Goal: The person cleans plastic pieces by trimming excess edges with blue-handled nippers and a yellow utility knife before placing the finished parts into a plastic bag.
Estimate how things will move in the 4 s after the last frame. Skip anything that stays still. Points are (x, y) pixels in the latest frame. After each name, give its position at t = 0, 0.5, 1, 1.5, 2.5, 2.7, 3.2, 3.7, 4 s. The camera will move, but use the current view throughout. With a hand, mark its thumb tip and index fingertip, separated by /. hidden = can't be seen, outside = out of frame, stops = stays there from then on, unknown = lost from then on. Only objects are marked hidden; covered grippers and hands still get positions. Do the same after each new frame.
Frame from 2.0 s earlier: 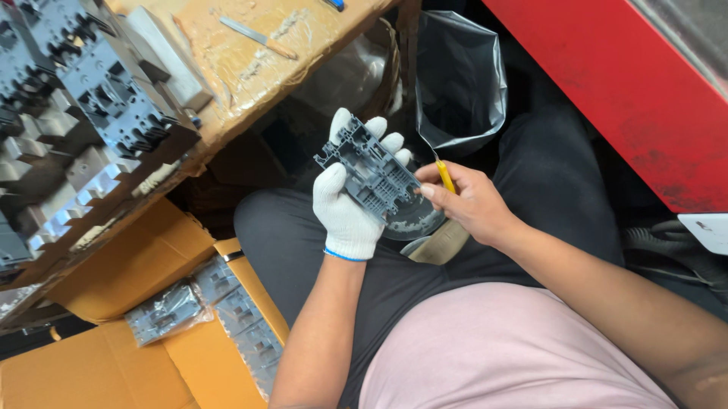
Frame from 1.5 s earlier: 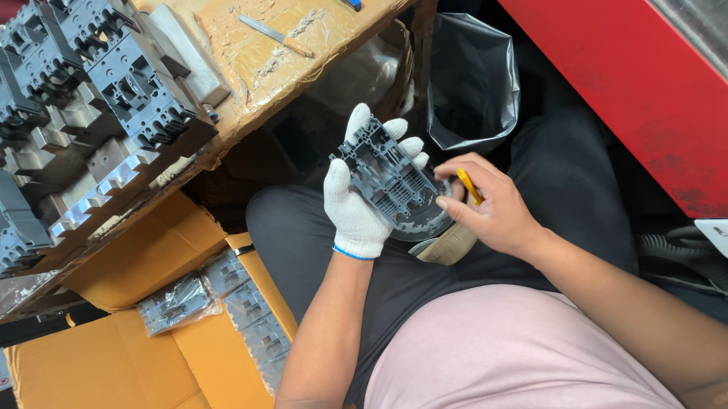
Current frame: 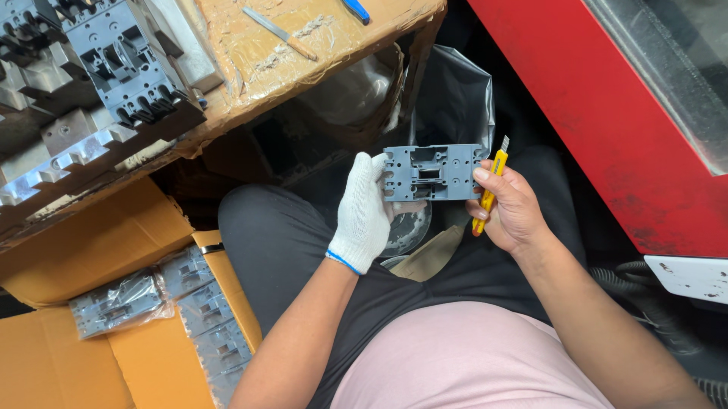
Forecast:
gray plastic housing: (432, 173) (435, 172) (437, 175) (438, 176) (458, 201) (454, 204) (455, 203) (458, 207) (397, 197)
yellow utility knife: (491, 187) (493, 188) (493, 185) (498, 186) (514, 164) (507, 163) (509, 162) (491, 164) (482, 133)
left hand: (365, 152)/(408, 155) (370, 153)/(409, 153) (374, 154)/(414, 156) (376, 157)/(404, 159) (394, 165)/(421, 166) (425, 190)/(427, 156) (340, 177)/(315, 135) (460, 252)/(440, 170) (398, 222)/(374, 152)
right hand: (481, 172)/(478, 169) (483, 172)/(482, 170) (477, 172)/(476, 160) (478, 173)/(476, 161) (489, 169)/(478, 161) (481, 172)/(473, 163) (484, 171)/(476, 162) (466, 178)/(458, 169) (452, 152)/(443, 152)

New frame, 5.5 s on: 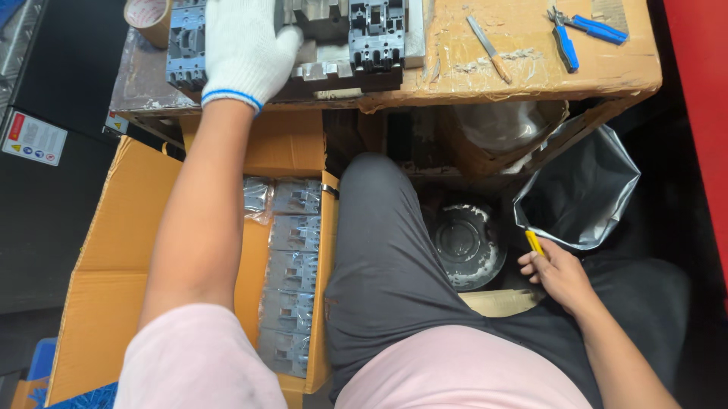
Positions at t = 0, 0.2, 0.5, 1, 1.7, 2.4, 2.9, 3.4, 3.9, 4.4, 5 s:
yellow utility knife: (536, 245) (529, 244) (526, 234) (491, 55) (491, 55) (491, 55) (491, 55) (491, 55) (491, 55) hidden hidden
gray plastic housing: (377, 28) (377, 28) (377, 28) (360, 16) (356, 23) (375, 14) (440, 124) (499, 224) (492, 240) (487, 207) (500, 228)
small clear plastic bag: hidden hidden hidden hidden hidden (546, 221) (554, 261) (515, 250) (521, 262) (504, 248) (516, 252)
right hand: (533, 254)/(528, 240) (530, 253)/(526, 243) (535, 247)/(528, 236) (538, 99)/(524, 98) (486, 121)/(488, 110) (575, 199)/(559, 199) (562, 237)/(562, 244) (528, 253)/(519, 249) (563, 232)/(533, 232) (505, 252)/(499, 248) (527, 234)/(513, 250)

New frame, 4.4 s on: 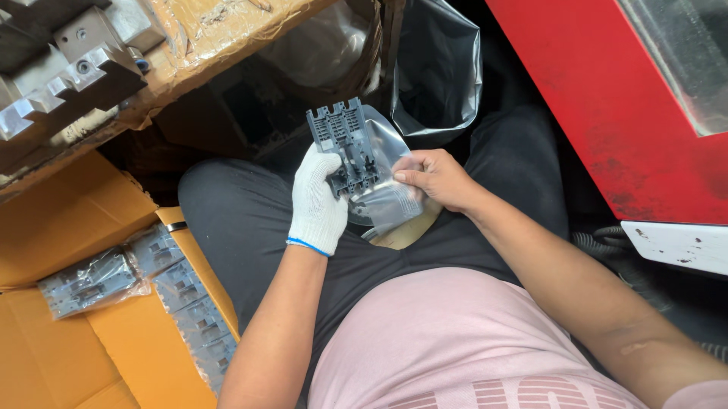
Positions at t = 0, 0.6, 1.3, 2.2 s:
gray plastic housing: (344, 150) (369, 162) (365, 160) (414, 219)
small clear plastic bag: (389, 176) (401, 174) (424, 157) (427, 128)
left hand: (333, 159)/(340, 137) (354, 168)/(366, 149) (348, 167)/(359, 155) (397, 211)/(416, 182)
right hand: (397, 177)/(392, 175) (406, 148)/(405, 169) (434, 134)/(424, 152) (456, 123)/(440, 133)

